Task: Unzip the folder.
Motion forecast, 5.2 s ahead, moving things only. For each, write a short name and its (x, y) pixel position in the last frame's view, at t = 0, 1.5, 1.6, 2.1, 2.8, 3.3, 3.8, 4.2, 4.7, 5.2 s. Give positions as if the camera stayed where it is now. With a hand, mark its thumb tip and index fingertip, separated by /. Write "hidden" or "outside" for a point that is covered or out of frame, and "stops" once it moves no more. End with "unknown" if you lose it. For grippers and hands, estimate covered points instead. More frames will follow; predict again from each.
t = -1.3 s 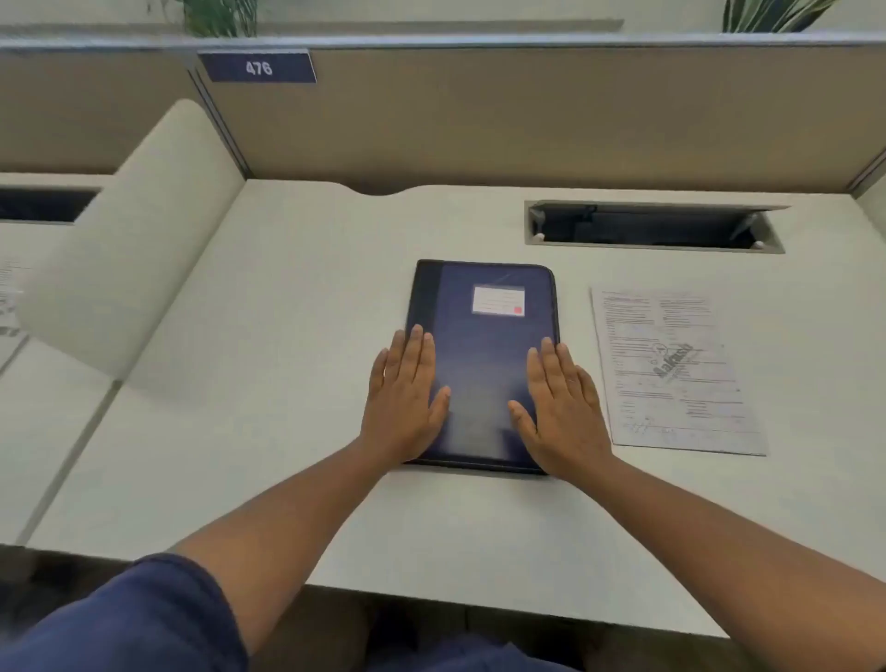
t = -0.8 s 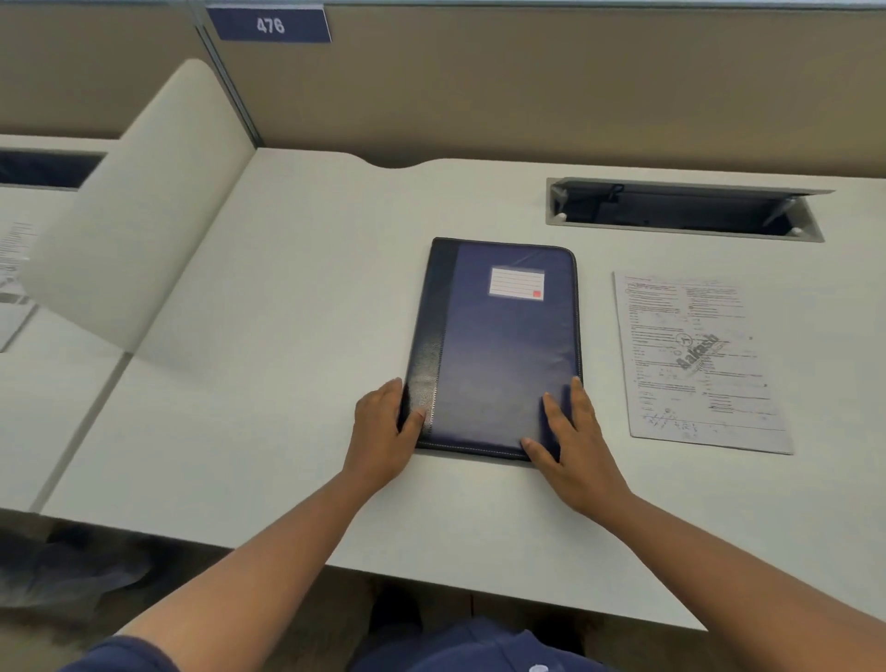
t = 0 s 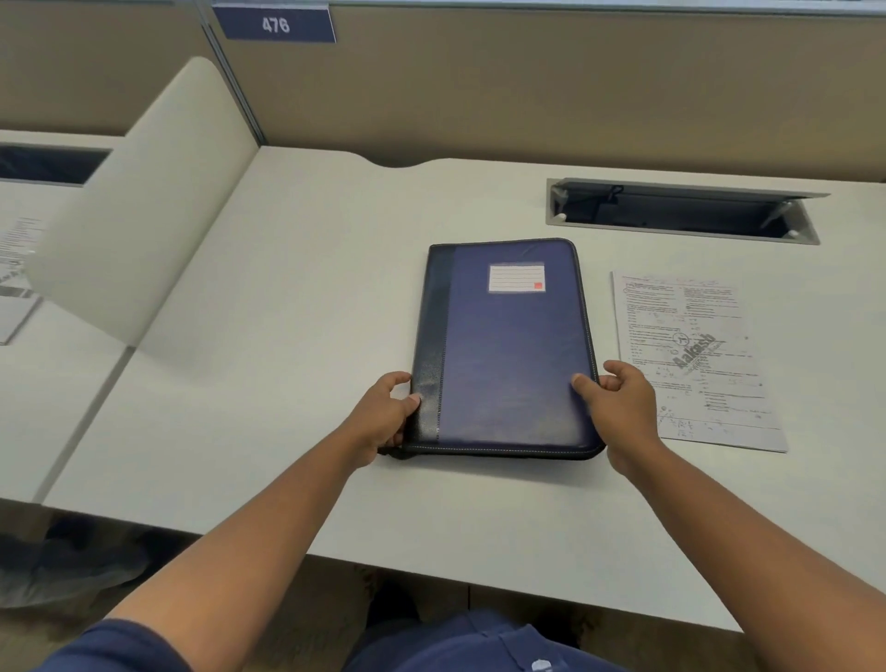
navy zip folder: (504, 346) (465, 341) (459, 343) (460, 288) (468, 258) (459, 270) (467, 264) (485, 266) (484, 286) (496, 313)
left hand: (417, 396)/(416, 384) (473, 322)/(504, 297) (459, 319)/(502, 302) (416, 260)/(478, 272) (443, 237)/(475, 244) (436, 237)/(468, 250) (436, 242)/(471, 250) (451, 252)/(487, 253) (493, 318)/(496, 323) (542, 347)/(546, 351)
right hand: (575, 374)/(602, 363) (586, 285)/(589, 269) (611, 277)/(606, 267) (604, 313)/(594, 322) (584, 359)/(589, 355) (572, 362)/(571, 350) (584, 334)/(604, 321) (615, 299)/(639, 291) (609, 317)/(624, 319) (569, 355)/(574, 342)

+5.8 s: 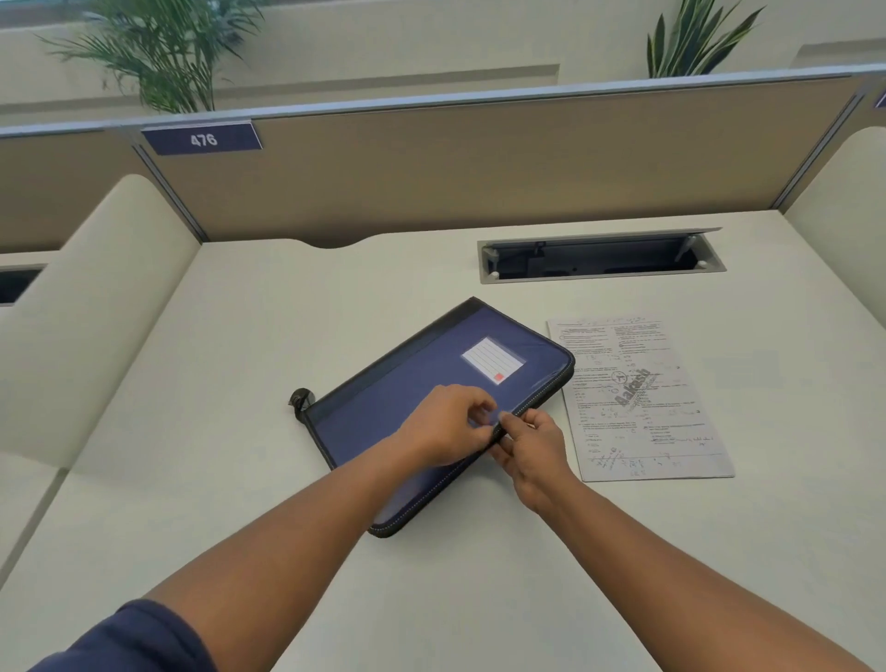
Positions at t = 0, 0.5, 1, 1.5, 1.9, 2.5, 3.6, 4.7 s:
navy zip folder: (429, 399) (436, 418) (430, 420) (440, 426) (440, 428) (440, 426) (457, 410) (459, 412)
left hand: (481, 421)/(485, 405) (404, 452)/(371, 386) (411, 457)/(366, 395) (415, 467)/(377, 400) (416, 466)/(376, 401) (416, 463)/(373, 402) (440, 445)/(386, 393) (443, 447)/(390, 393)
right hand: (502, 412)/(505, 415) (518, 398)/(504, 394) (521, 393)/(513, 397) (536, 410)/(530, 417) (530, 433)/(526, 438) (537, 490)/(528, 491) (550, 532)/(545, 538) (549, 543)/(546, 560)

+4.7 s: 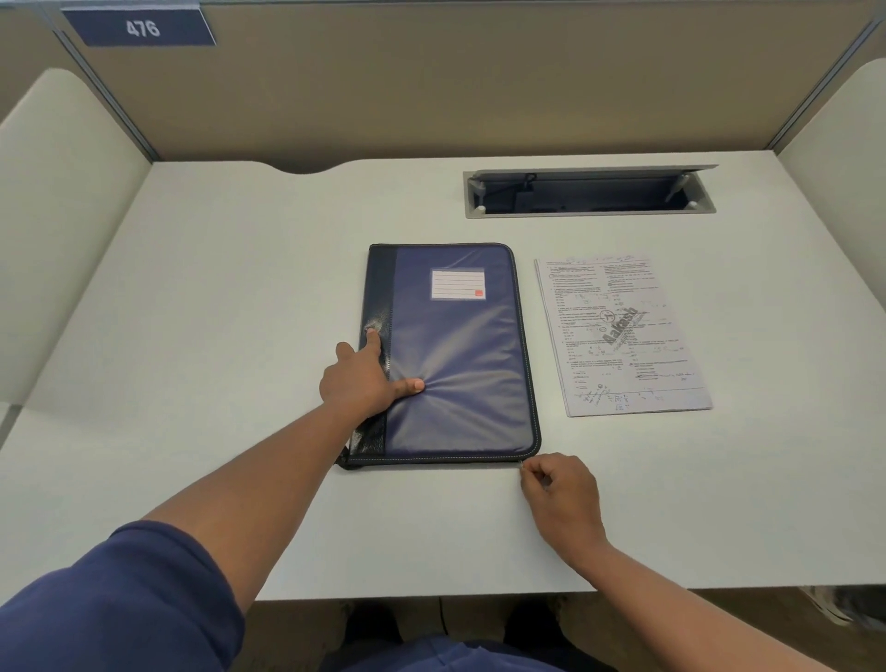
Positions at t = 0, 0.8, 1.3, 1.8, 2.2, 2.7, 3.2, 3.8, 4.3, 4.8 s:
left hand: (426, 384)/(370, 329) (488, 461)/(501, 417) (491, 459)/(495, 427) (505, 452)/(501, 430) (509, 454)/(501, 431) (473, 449)/(492, 402) (427, 411)/(422, 366) (475, 454)/(463, 393) (485, 437)/(480, 423) (490, 441)/(476, 428)
right hand: (528, 473)/(525, 488) (531, 465)/(530, 472) (531, 457)/(530, 460) (539, 455)/(536, 472) (529, 463)/(526, 475) (516, 467)/(510, 473) (519, 458)/(510, 469) (517, 448)/(514, 464) (519, 458)/(513, 469) (484, 465)/(483, 477)

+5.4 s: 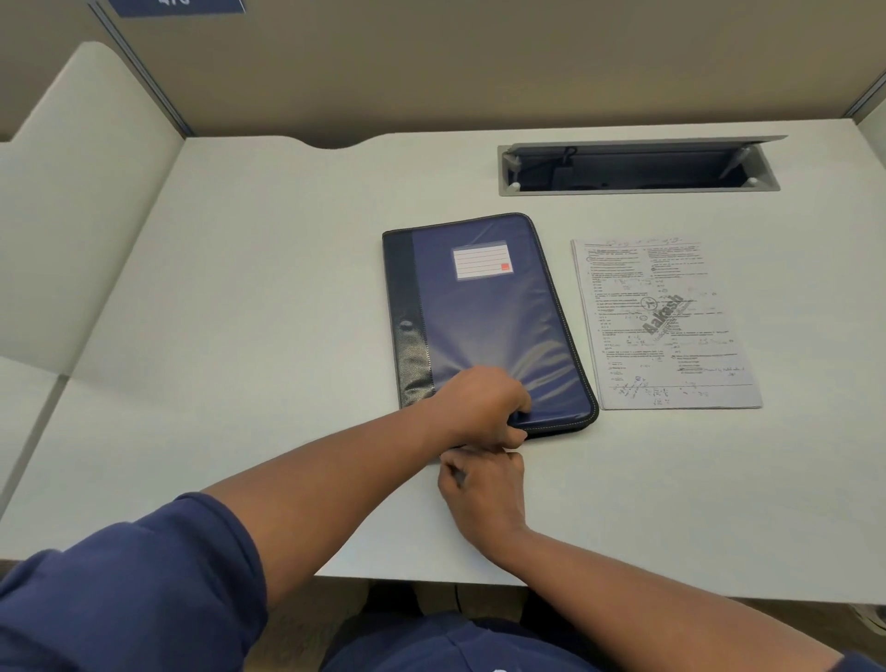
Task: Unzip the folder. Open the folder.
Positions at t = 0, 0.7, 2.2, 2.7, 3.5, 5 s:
navy zip folder: (485, 324) (483, 324) (488, 317) (447, 332) (431, 346) (434, 348)
left hand: (519, 429)/(512, 418) (515, 434)/(498, 426) (444, 385)/(418, 344) (345, 233)/(407, 278) (269, 326)/(288, 288) (471, 373)/(461, 325)
right hand: (453, 471)/(454, 486) (498, 478)/(490, 486) (556, 327)/(543, 321) (373, 316)/(383, 262) (468, 380)/(508, 335) (527, 369)/(583, 342)

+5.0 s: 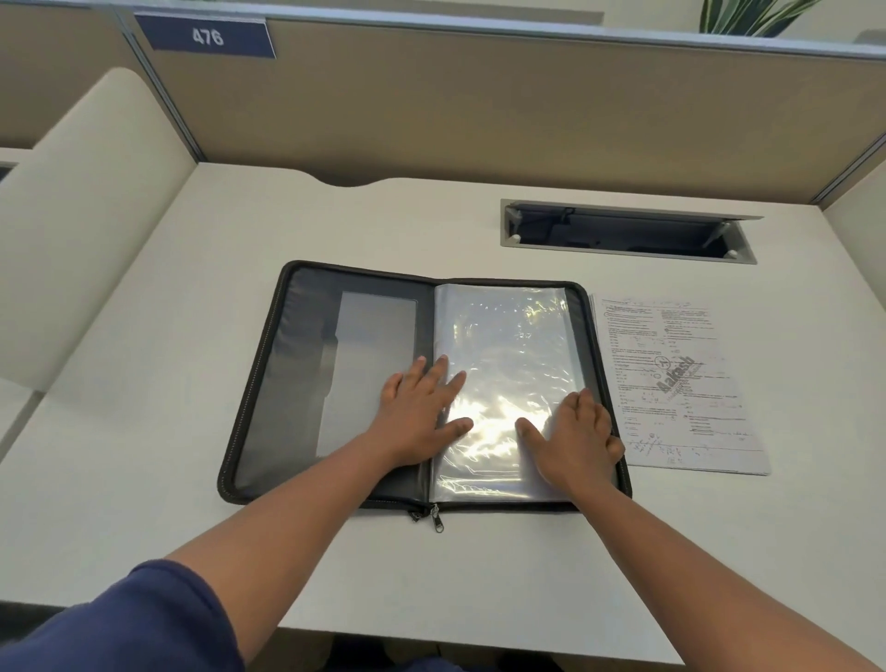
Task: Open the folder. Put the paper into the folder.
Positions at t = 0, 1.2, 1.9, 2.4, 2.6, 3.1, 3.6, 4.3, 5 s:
left hand: (467, 418)/(459, 370) (474, 425)/(468, 384) (481, 305)/(476, 281) (480, 287)/(486, 286) (478, 285)/(481, 286) (471, 310)/(472, 305) (496, 341)/(503, 303) (499, 346)/(501, 311) (498, 347)/(499, 314)
right hand: (522, 419)/(577, 394) (548, 351)/(560, 339) (545, 298)/(538, 298) (534, 302)/(534, 300) (532, 292)/(528, 293) (529, 301)/(530, 298) (623, 328)/(634, 313) (692, 392)/(730, 390) (727, 375)/(718, 375)

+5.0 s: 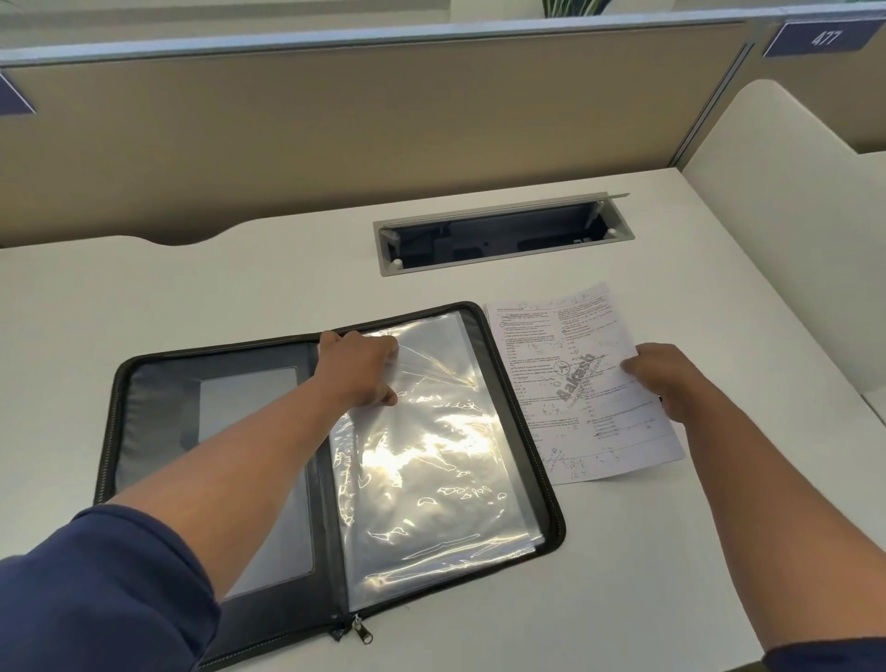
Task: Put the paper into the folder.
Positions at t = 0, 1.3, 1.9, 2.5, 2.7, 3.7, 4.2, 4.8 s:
printed paper sheets: (579, 378) (446, 199) (374, 188) (424, 180) (454, 239) (649, 329) (618, 294) (443, 289)
left hand: (397, 397)/(391, 358) (402, 384)/(388, 345) (369, 328)/(378, 345) (334, 301)/(331, 287) (342, 258)/(361, 269) (562, 317)/(580, 305) (541, 297)/(548, 289) (388, 306)/(393, 295)
right hand: (627, 368)/(620, 369) (494, 225)/(485, 213) (421, 224)/(414, 213) (466, 218)/(461, 205) (500, 261)/(493, 250) (659, 385)/(665, 353) (637, 353)/(635, 322) (484, 301)/(476, 291)

